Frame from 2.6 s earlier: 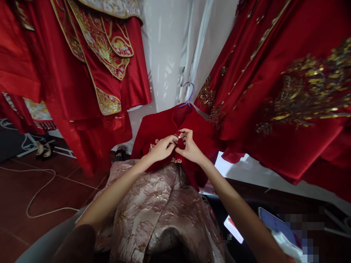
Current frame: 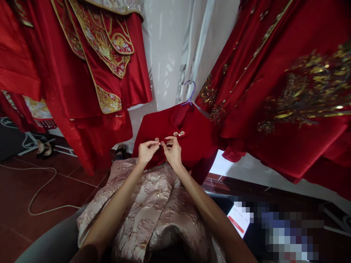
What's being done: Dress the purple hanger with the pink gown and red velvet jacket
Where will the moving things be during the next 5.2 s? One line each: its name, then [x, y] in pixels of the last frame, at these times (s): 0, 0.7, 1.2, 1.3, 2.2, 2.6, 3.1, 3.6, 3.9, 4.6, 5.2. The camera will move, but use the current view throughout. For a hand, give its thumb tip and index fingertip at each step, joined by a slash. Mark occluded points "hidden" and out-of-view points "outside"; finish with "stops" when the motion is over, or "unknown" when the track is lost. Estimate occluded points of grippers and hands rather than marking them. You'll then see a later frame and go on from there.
left hand: [160, 146]/[159, 144] [158, 155]/[159, 153] [158, 164]/[151, 148] [156, 160]/[148, 145] [153, 163]/[151, 161] [156, 164]/[153, 160] [156, 161]/[155, 159] [161, 166]/[160, 160] [162, 165]/[160, 161] stops
right hand: [164, 144]/[166, 140] [169, 155]/[171, 153] [171, 162]/[173, 159] [171, 163]/[173, 159] [169, 166]/[173, 164] [164, 169]/[167, 166] [163, 166]/[165, 164] [164, 163]/[165, 162] [164, 161]/[165, 161] [165, 162]/[166, 159] [165, 166]/[166, 162]

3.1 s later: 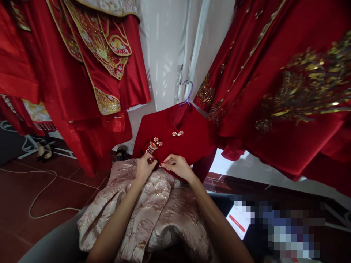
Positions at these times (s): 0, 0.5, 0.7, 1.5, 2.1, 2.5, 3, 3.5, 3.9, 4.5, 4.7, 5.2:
red velvet jacket: [175, 141] [176, 140] [176, 141] [176, 141] [176, 141] [176, 141] [176, 141] [177, 142] [179, 144] [180, 144] [178, 147] [177, 120]
left hand: [155, 161]/[154, 159] [161, 165]/[160, 160] [161, 165]/[160, 161] [161, 165]/[160, 162] [162, 166]/[161, 164] [163, 167]/[161, 165] [160, 152]/[161, 155] [163, 144]/[163, 144] [176, 142]/[177, 139] [186, 136]/[184, 135] [182, 137]/[183, 137] [160, 122]/[164, 109]
right hand: [162, 165]/[165, 163] [164, 163]/[165, 161] [163, 161]/[164, 160] [164, 162]/[165, 159] [164, 165]/[166, 162] [166, 165]/[166, 163] [169, 167]/[170, 165] [173, 170]/[173, 167] [178, 173]/[177, 170] [178, 162]/[178, 159] [184, 140]/[186, 137] [178, 119]/[200, 116]

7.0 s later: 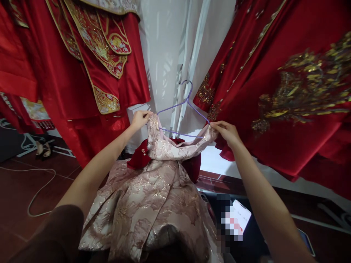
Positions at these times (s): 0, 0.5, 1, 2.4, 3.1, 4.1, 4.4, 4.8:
left hand: [152, 114]/[153, 116] [142, 129]/[142, 131] [180, 142]/[180, 143] [170, 146]/[169, 150] [172, 135]/[174, 138] [138, 120]/[140, 121] [149, 113]/[150, 114] [149, 131]/[143, 119]
right hand: [211, 125]/[212, 125] [220, 141]/[221, 141] [204, 147]/[203, 147] [222, 137]/[222, 137] [207, 120]/[206, 122] stops

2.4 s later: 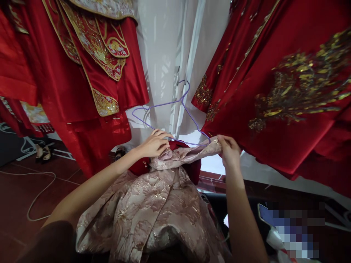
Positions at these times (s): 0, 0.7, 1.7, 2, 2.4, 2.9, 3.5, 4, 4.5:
red velvet jacket: [191, 170] [191, 170] [191, 170] [191, 170] [191, 170] [139, 159] [138, 133] [161, 133] [162, 124]
left hand: [168, 146]/[168, 150] [170, 135]/[172, 139] [137, 121]/[139, 122] [147, 114]/[148, 116] [148, 132]/[142, 121] [143, 150]/[144, 151] [148, 103]/[146, 106] [170, 111]/[166, 109] [160, 110]/[160, 115]
right hand: [220, 137]/[221, 136] [205, 120]/[204, 122] [208, 117]/[208, 121] stops

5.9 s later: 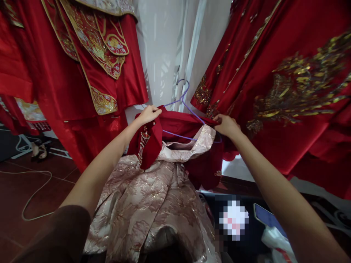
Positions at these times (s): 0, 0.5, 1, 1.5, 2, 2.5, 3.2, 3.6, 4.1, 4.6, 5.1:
red velvet jacket: [175, 126] [176, 126] [174, 125] [176, 124] [173, 138] [173, 143] stops
left hand: [160, 111]/[154, 116] [162, 115]/[158, 120] [164, 126]/[161, 122] [164, 126]/[161, 124] [172, 127]/[172, 125] [171, 136]/[169, 135] [173, 141]/[173, 139] [173, 144]/[171, 132] [168, 138]/[170, 133] [173, 138]/[171, 133] [169, 135]/[172, 133]
right hand: [216, 128]/[214, 123] [209, 128]/[215, 128] [185, 129]/[189, 124] [194, 122]/[196, 131] [174, 125]/[170, 131] [177, 133]/[176, 134] [176, 138]/[177, 136] [180, 138]/[181, 136] [182, 139]/[181, 137] [177, 137]/[177, 135] [179, 135]/[180, 134]

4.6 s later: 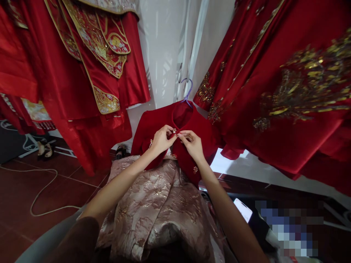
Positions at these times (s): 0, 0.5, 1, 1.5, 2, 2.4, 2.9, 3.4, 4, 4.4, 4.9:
left hand: [176, 137]/[174, 132] [172, 134]/[175, 132] [174, 137]/[173, 137] [174, 135]/[173, 134] [177, 138]/[176, 137] [175, 135]/[175, 136] [176, 135]/[176, 137] [176, 137]/[175, 137] [173, 139]/[175, 140] [176, 143]/[180, 138] [173, 141]/[174, 148]
right hand: [180, 136]/[180, 134] [183, 134]/[183, 132] [180, 134]/[180, 132] [180, 135]/[180, 133] [179, 135]/[179, 133] [180, 135]/[180, 132] [180, 135]/[180, 131] [180, 135]/[179, 132] [177, 138]/[179, 134] [177, 137]/[182, 131] [187, 144]/[185, 146]

